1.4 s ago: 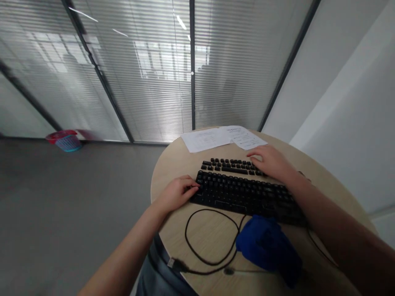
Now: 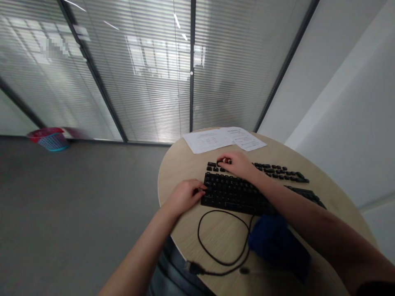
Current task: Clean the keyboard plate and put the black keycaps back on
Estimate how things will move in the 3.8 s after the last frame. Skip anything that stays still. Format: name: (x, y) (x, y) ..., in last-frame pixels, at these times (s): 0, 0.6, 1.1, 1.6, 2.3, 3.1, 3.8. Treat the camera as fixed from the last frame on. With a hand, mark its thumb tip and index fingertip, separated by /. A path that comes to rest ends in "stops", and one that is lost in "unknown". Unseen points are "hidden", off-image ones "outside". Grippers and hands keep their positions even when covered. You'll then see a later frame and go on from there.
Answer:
black keycap: (218, 164) (217, 190) stops
left hand: (202, 192)/(206, 192) (206, 151)/(207, 153) (201, 155)/(201, 158) (203, 156)/(202, 159) stops
right hand: (219, 165)/(216, 163) (218, 190)/(217, 190) stops

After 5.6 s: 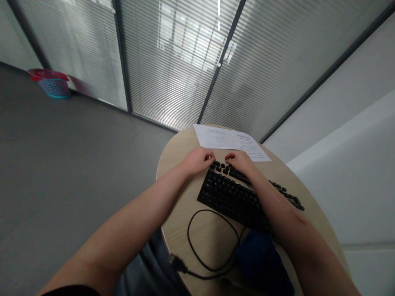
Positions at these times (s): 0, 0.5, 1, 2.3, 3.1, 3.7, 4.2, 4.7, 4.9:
black keycap: (226, 160) (224, 192) (222, 193) (222, 194) hidden hidden hidden hidden hidden
black keycap: (232, 165) (232, 165) (232, 165) (232, 165) (231, 164) (235, 177) (227, 193) (226, 195) (227, 197)
right hand: (227, 160)/(226, 159) (225, 194)/(225, 193) (223, 195)/(221, 195) (227, 194)/(223, 193) (232, 163)/(231, 162) (236, 178)/(234, 176) (228, 195)/(224, 193) (229, 196)/(225, 198) (229, 198)/(225, 199)

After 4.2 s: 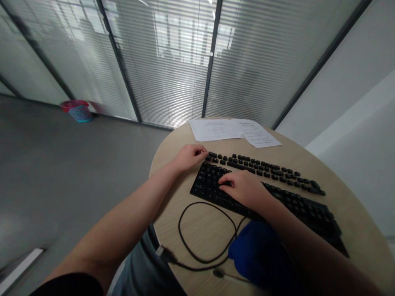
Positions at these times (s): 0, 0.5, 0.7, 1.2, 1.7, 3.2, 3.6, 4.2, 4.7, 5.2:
black keycap: (235, 155) (235, 155) (235, 155) (235, 155) (235, 155) (235, 155) (233, 155) (234, 150) (228, 183) (224, 187)
left hand: (207, 154)/(207, 158) (208, 154)/(207, 158) (208, 154)/(207, 158) (209, 156)/(208, 160) (220, 168)/(222, 161) (205, 145)/(198, 153) (204, 142)/(196, 153) (206, 145)/(197, 155) (207, 148)/(197, 158) (206, 149)/(196, 158)
right hand: (222, 187)/(218, 185) (222, 187)/(220, 190) (223, 190)/(221, 191) (224, 190)/(235, 203) (227, 190)/(234, 201) (238, 152)/(236, 150) (234, 154)/(234, 153) (236, 152)/(235, 150) (231, 185)/(227, 186) (227, 188)/(224, 190)

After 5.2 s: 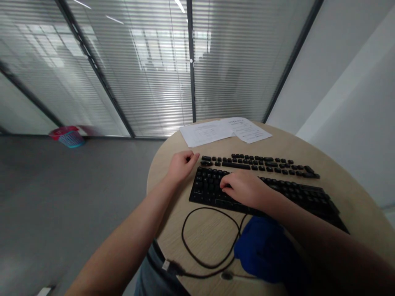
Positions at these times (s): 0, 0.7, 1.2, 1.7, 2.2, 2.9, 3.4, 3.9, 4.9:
left hand: (199, 155)/(190, 165) (199, 155)/(191, 166) (200, 155)/(192, 166) (200, 155)/(192, 166) (201, 156)/(193, 166) (216, 179)/(215, 178) (226, 188)/(230, 175) (226, 188)/(229, 178) (226, 191)/(228, 180)
right hand: (225, 189)/(223, 192) (227, 188)/(224, 191) (226, 188)/(224, 191) (225, 188)/(227, 190) (231, 197)/(227, 195) (235, 193)/(228, 199) (256, 174)/(243, 177) (245, 156)/(242, 156) (232, 155)/(233, 153)

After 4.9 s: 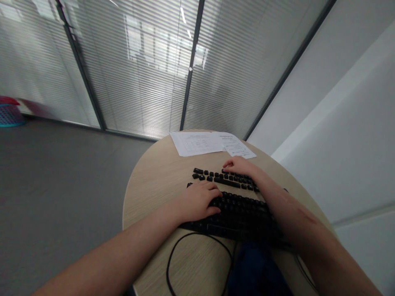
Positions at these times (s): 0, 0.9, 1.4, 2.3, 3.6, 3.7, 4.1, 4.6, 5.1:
black keycap: (224, 170) (228, 204) (222, 210) hidden hidden hidden hidden hidden hidden
black keycap: (230, 173) (230, 173) (230, 173) (230, 173) (234, 211) (232, 213) (229, 214) (228, 214) (231, 217)
left hand: (220, 212)/(222, 199) (214, 202)/(219, 199) (213, 204)/(214, 207) (213, 205)/(226, 214) (212, 206)/(222, 214) (212, 205)/(222, 213) (214, 205)/(225, 212) (216, 208)/(228, 214) (218, 197)/(227, 195)
right hand: (224, 171)/(224, 169) (232, 208)/(229, 207) (224, 214)/(223, 214) (248, 192)/(244, 189) (236, 214)/(234, 213) (232, 215)/(232, 215) (230, 217)/(228, 216) (230, 216)/(230, 216) (231, 217)/(231, 218)

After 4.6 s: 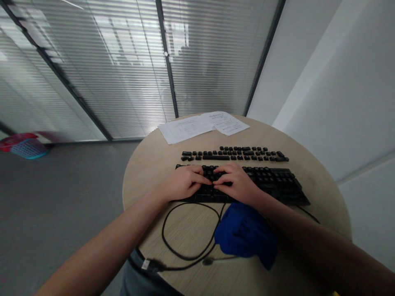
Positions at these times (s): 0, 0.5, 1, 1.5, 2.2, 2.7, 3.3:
left hand: (200, 182)/(212, 185) (198, 172)/(208, 169) (189, 161)/(196, 159) (192, 164)/(199, 164) (201, 184)/(212, 186) (201, 185)/(212, 186) (201, 185)/(215, 184)
right hand: (215, 187)/(215, 187) (216, 187)/(216, 188) (215, 186)/(212, 185) (216, 185)/(212, 184) (217, 185)/(213, 185) (217, 184)/(211, 174) (219, 184)/(210, 171)

